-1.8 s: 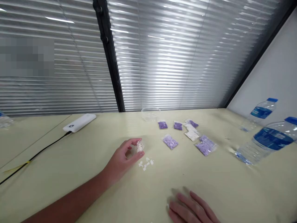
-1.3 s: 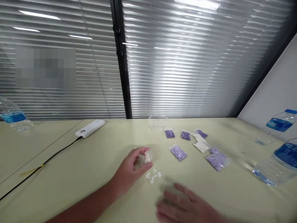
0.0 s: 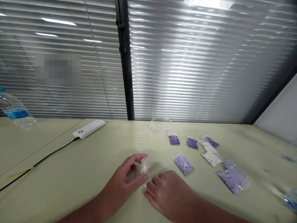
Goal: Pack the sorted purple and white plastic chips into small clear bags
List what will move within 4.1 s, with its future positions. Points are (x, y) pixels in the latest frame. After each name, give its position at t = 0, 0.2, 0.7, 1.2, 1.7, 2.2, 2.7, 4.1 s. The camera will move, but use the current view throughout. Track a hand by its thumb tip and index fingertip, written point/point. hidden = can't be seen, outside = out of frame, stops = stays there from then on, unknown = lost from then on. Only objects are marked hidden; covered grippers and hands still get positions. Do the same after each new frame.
small clear bag of white chips: (144, 165) (144, 167) (147, 174) (146, 169) (143, 166) (144, 167) (148, 173) (144, 165)
bunch of small white plastic chips: (155, 193) (155, 193) (155, 193) (155, 193) (147, 189) (152, 192) (158, 195) (158, 195)
left hand: (148, 172)/(145, 157) (147, 172)/(145, 158) (152, 181)/(151, 163) (149, 174)/(147, 159) (147, 170)/(144, 157) (148, 172)/(145, 157) (152, 182)/(150, 163) (147, 170)/(145, 157)
right hand: (150, 196)/(154, 198) (150, 194)/(154, 197) (154, 159)/(163, 170) (156, 161)/(157, 170) (150, 196)/(148, 190) (160, 198)/(159, 200) (154, 166)/(156, 171) (158, 195)/(157, 193)

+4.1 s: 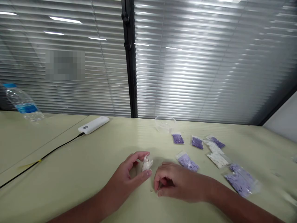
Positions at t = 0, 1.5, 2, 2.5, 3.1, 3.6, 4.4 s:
small clear bag of white chips: (148, 163) (150, 173) (150, 170) (149, 170) (149, 171) (149, 171) (150, 175)
left hand: (151, 168)/(148, 154) (154, 181)/(154, 162) (153, 177)/(151, 160) (152, 177)/(151, 160) (151, 178)/(151, 161) (152, 178)/(151, 161) (153, 186)/(154, 164)
right hand: (162, 194)/(160, 192) (155, 170)/(155, 171) (166, 197)/(163, 184) (168, 197)/(165, 199) (166, 205)/(163, 196) (169, 195)/(167, 197) (156, 171)/(160, 169)

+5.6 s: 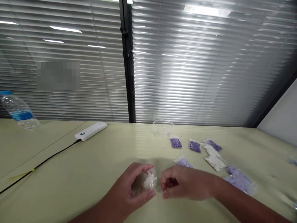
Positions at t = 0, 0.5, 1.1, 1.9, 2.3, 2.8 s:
small clear bag of white chips: (150, 180) (149, 180) (147, 182) (149, 181) (150, 186) (148, 206)
left hand: (153, 189)/(153, 169) (152, 188)/(152, 168) (145, 178)/(149, 176) (153, 183)/(154, 179) (156, 182)/(154, 186) (152, 186)/(142, 199)
right hand: (165, 199)/(165, 195) (158, 163)/(160, 174) (156, 187)/(156, 186) (157, 179)/(157, 174) (157, 181)/(160, 180) (152, 195)/(159, 196)

